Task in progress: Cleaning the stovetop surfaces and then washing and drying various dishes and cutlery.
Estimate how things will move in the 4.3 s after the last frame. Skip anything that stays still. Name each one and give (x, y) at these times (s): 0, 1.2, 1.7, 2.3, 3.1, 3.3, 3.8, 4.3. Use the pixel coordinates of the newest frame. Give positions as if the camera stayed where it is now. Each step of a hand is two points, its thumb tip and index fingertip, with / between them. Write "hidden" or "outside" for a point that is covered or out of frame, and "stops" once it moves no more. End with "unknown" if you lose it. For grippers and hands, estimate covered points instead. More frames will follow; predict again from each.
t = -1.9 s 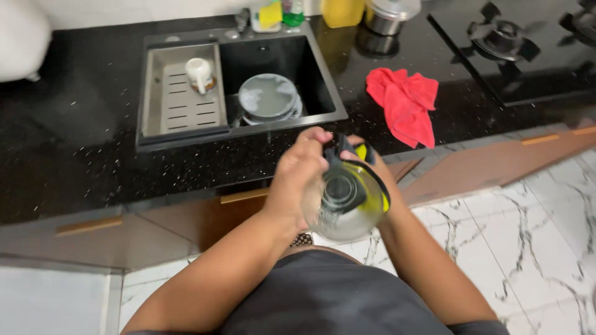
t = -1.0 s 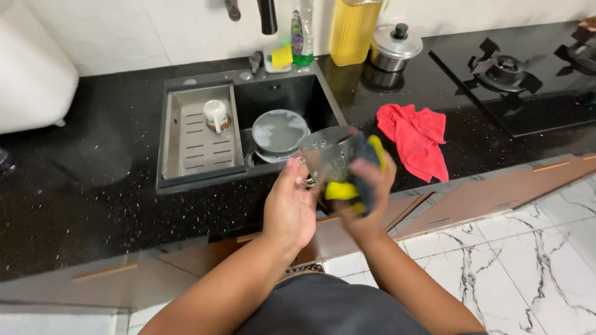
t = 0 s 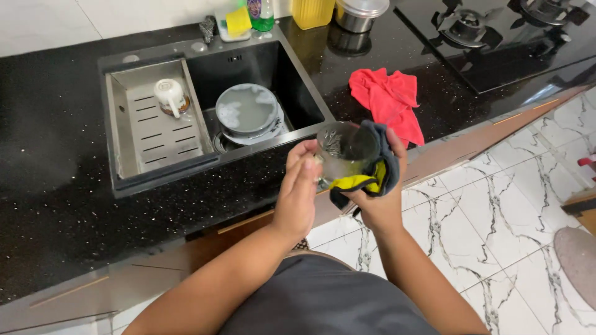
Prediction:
clear glass mug: (346, 154) (268, 204) (68, 216) outside outside outside outside outside
gray and yellow cloth: (372, 169) (343, 208) (121, 198) (76, 195) (92, 131) (99, 131) (112, 133) (128, 138)
left hand: (306, 160)/(317, 145) (294, 239)/(253, 166) (140, 224)/(78, 174) (57, 188)/outside outside outside outside outside
right hand: (341, 188)/(387, 132) (322, 199)/(337, 188) (146, 224)/(113, 179) (90, 205)/(51, 195) (89, 147)/(72, 126) (96, 146)/(79, 124) (111, 145)/(93, 122) (124, 147)/(111, 122)

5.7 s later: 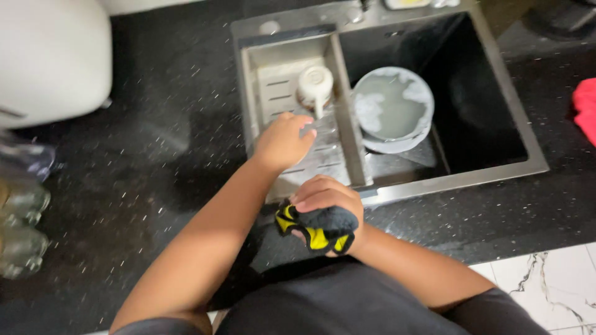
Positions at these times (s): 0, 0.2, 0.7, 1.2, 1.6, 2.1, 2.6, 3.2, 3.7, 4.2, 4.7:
gray and yellow cloth: (317, 228) (325, 235) (328, 226) (394, 135) (345, 156) (387, 142) (366, 138) (323, 150) (373, 151) (373, 167) (336, 207)
white floral teacup: (315, 88) (311, 93) (305, 92) (307, 128) (318, 148) (343, 158) (338, 165) (310, 163) (346, 160) (352, 165) (318, 221)
left hand: (315, 133)/(312, 121) (322, 116)/(309, 116) (295, 109)/(289, 102) (300, 140)/(287, 136) (304, 172)/(300, 162) (334, 186)/(314, 180) (324, 176)/(312, 159) (302, 159)/(307, 158) (331, 187)/(327, 169) (324, 187)/(317, 167) (310, 188)/(322, 182)
right hand: (290, 229)/(298, 209) (297, 234)/(312, 213) (299, 234)/(309, 208) (401, 132)/(419, 96) (328, 178)/(336, 127) (378, 131)/(385, 110) (364, 135)/(357, 125) (324, 181)/(310, 157) (348, 152)/(361, 131) (354, 153)/(355, 142) (329, 224)/(322, 211)

